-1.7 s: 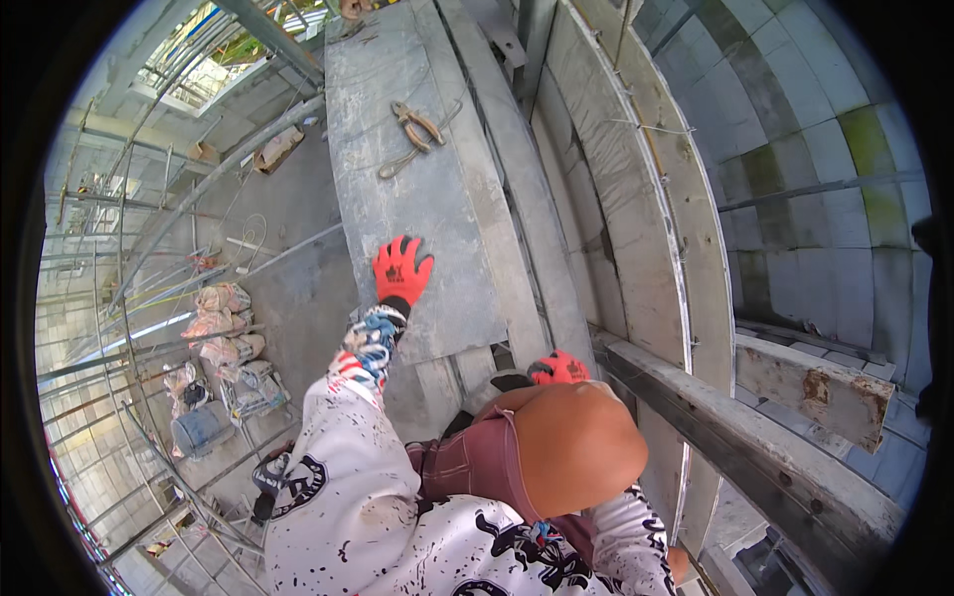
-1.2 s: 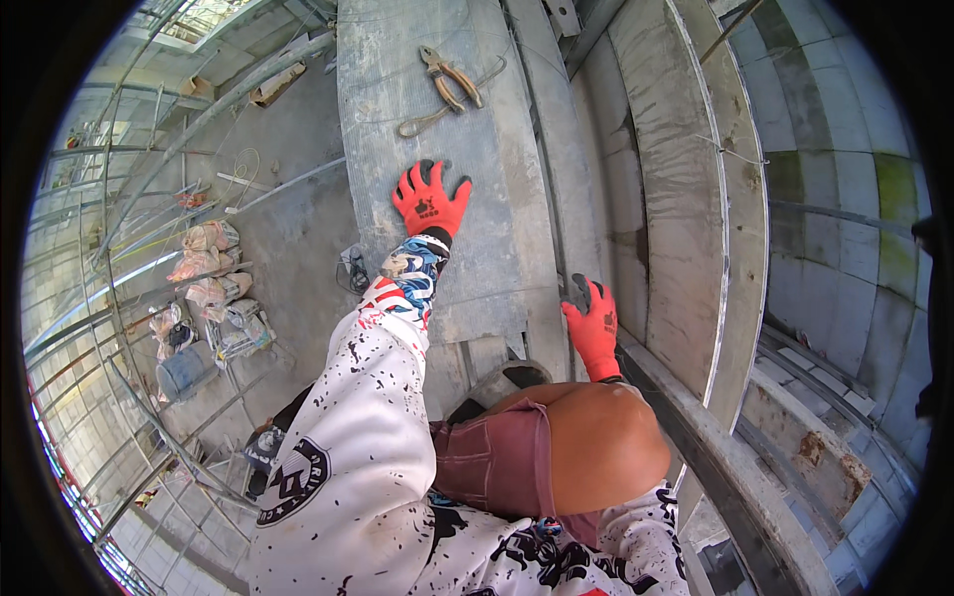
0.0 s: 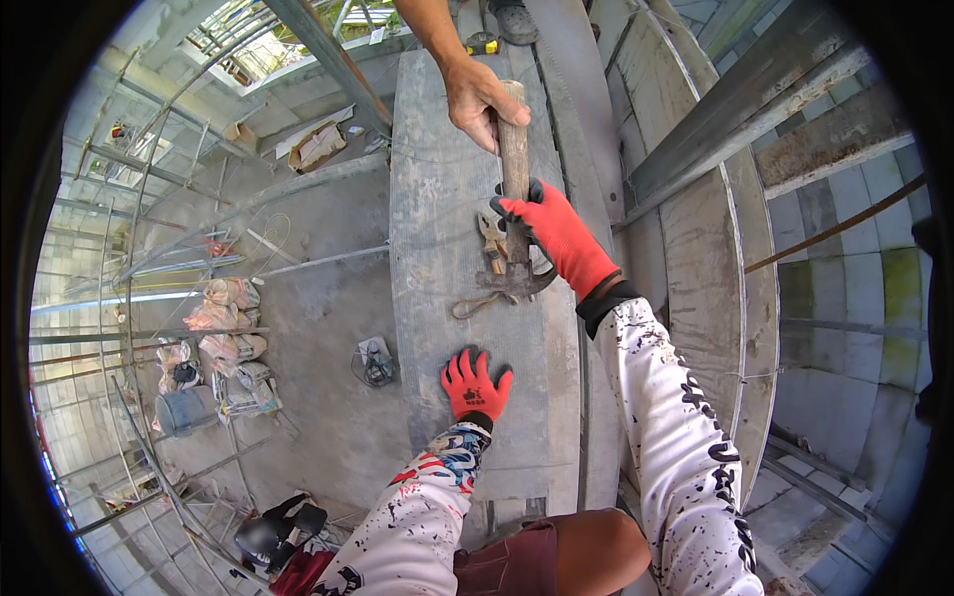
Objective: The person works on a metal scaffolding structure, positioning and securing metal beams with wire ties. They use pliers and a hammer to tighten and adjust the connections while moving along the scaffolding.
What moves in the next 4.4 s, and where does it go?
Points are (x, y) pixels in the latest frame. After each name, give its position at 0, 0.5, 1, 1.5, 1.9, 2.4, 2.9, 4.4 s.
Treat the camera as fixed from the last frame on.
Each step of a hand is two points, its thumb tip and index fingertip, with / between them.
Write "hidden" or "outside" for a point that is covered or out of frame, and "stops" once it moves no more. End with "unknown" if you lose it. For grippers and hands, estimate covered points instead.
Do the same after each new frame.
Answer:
claw hammer with wooden handle: (516, 206) (510, 347) (479, 335) (494, 343) stops
right hand: (495, 199)/(503, 199) (508, 367)/(524, 344) (483, 358)/(480, 330) (503, 302)/(504, 279) (518, 275)/(518, 261) (544, 244)/(528, 243) (543, 240)/(526, 241) (540, 273)/(521, 266)

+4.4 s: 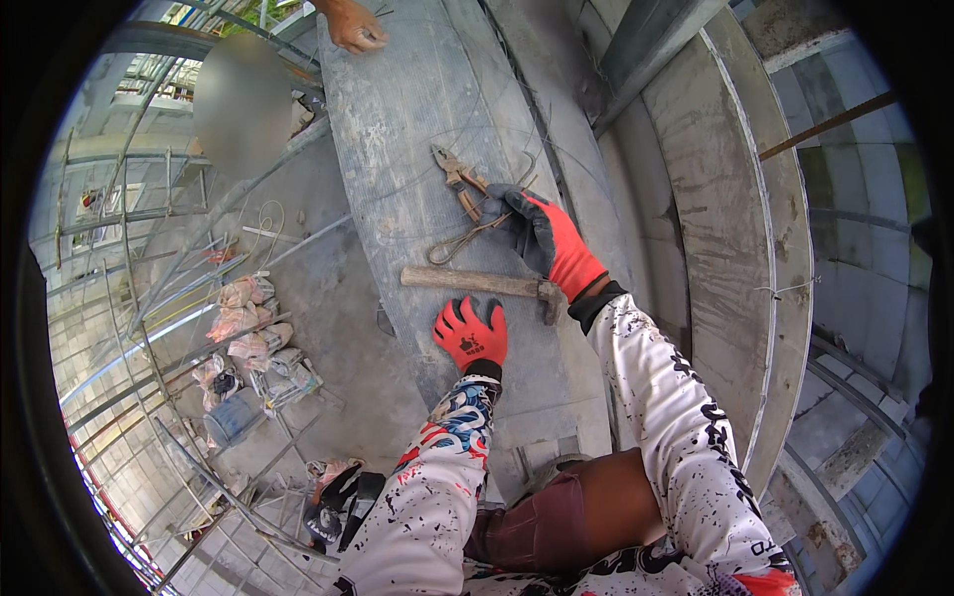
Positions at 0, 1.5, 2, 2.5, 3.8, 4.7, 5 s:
left hand: (496, 308)/(465, 298) (540, 221)/(519, 215) (528, 189)/(524, 193) (513, 299)/(511, 298) (517, 390)/(513, 376) (508, 387)/(516, 377) (488, 394)/(493, 371)
right hand: (516, 194)/(493, 190) (623, 428)/(611, 419) (628, 440)/(620, 434) (607, 415)/(598, 398) (544, 387)/(545, 386) (528, 399)/(531, 390) (531, 349)/(537, 338)

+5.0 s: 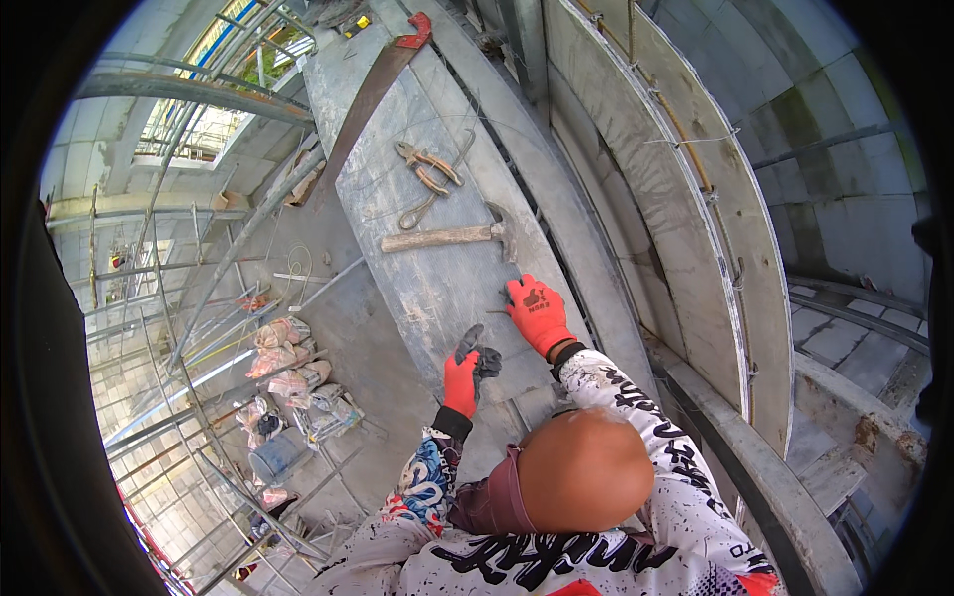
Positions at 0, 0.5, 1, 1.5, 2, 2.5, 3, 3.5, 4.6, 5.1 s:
claw hammer with wooden handle: (450, 235) (450, 235) (450, 235) (450, 235) (450, 235) (450, 235) (450, 235) (450, 235) (450, 235) (460, 290)
left hand: (475, 351)/(480, 331) (478, 327)/(490, 331) (478, 309)/(485, 319) (500, 315)/(508, 311) (530, 315)/(535, 313) (541, 300)/(551, 296) (572, 305)/(583, 304) (537, 285)/(536, 279) (456, 246)/(461, 246) (448, 258)/(460, 259)
right hand: (511, 303)/(515, 293) (511, 299)/(521, 287) (503, 307)/(506, 297) (512, 309)/(519, 300) (549, 316)/(546, 310) (578, 319)/(577, 314) (595, 319)/(592, 315) (584, 332)/(586, 329) (487, 304)/(498, 291) (476, 282)/(484, 281)

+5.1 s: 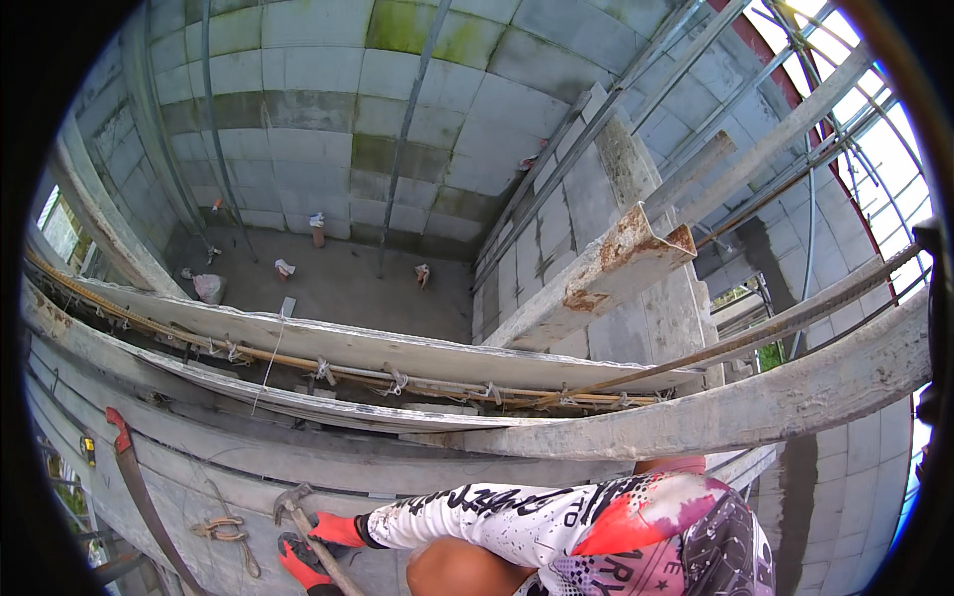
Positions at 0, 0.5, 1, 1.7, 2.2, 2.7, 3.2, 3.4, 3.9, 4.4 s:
claw hammer with wooden handle: (315, 545) (325, 501) (428, 509) (531, 478) (573, 473) (595, 474) (598, 444) (602, 420) (611, 402) (597, 393)
left hand: (281, 539)/(287, 532) (275, 556)/(269, 547) (221, 529)/(237, 519) (647, 354)/(634, 371) (594, 349)/(593, 353) (590, 359)/(586, 356) stops
right hand: (303, 535)/(308, 528) (319, 514)/(314, 511) (447, 512)/(435, 498) (616, 480)/(580, 461) (643, 470)/(611, 450) (655, 467)/(626, 455) (655, 440)/(638, 432) (651, 420)/(637, 412) (653, 393)/(638, 391) (640, 386)/(632, 391)

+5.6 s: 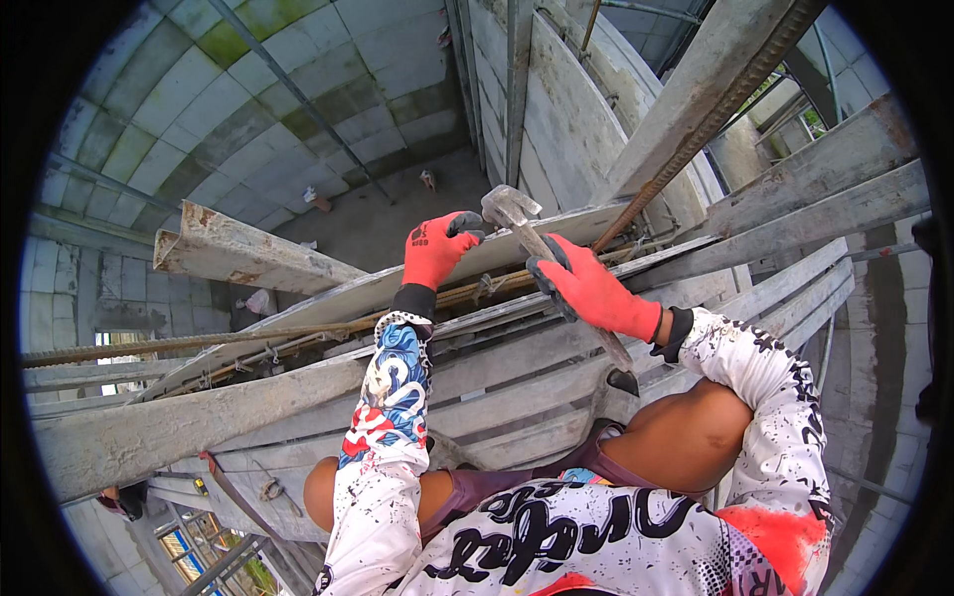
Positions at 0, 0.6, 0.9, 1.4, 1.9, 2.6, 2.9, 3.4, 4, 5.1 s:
claw hammer with wooden handle: (547, 259) (543, 268) (544, 263) (544, 238) (529, 231) (540, 224) (547, 231) (574, 260) (578, 303) (578, 297)
left hand: (475, 236)/(475, 222) (478, 247)/(476, 242) (479, 244)/(476, 241) (438, 205)/(452, 198) (469, 206)/(489, 184) (466, 210)/(483, 189) (503, 236)/(510, 232) (503, 295)/(506, 285) (507, 303)/(506, 288) (511, 304)/(508, 291)
right hand: (539, 265)/(534, 254) (541, 267)/(540, 266) (537, 265)/(536, 268) (527, 255)/(528, 244) (510, 251)/(515, 217) (517, 234)/(525, 209) (526, 242)/(528, 223) (558, 283)/(560, 260) (582, 311)/(573, 302) (579, 310)/(569, 287)

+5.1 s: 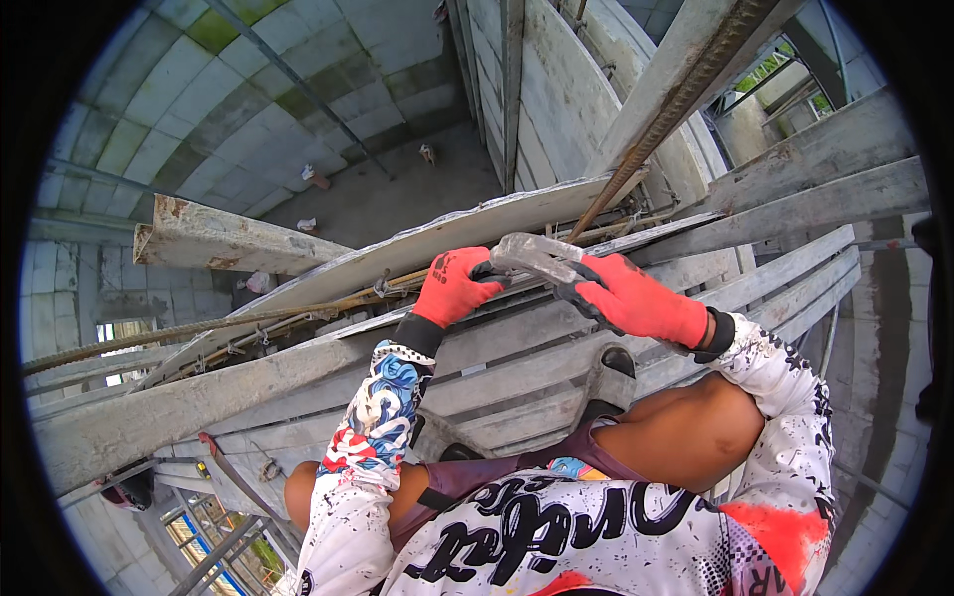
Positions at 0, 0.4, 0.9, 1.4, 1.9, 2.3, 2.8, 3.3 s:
claw hammer with wooden handle: (574, 279) (574, 279) (576, 284) (579, 266) (585, 281) (566, 233) (453, 247) (389, 288)
left hand: (503, 283)/(500, 269) (499, 283)/(495, 270) (498, 289)/(499, 261) (488, 264)/(496, 259) (407, 193)/(437, 194) (407, 176)/(469, 164) (355, 173)/(400, 140) (300, 160)/(316, 138)
right hand: (574, 293)/(564, 267) (580, 294)/(567, 262) (585, 307)/(566, 273) (588, 276)/(577, 256) (577, 283)/(574, 287) (543, 267)/(543, 241) (453, 288)/(456, 246) (407, 302)/(393, 271)

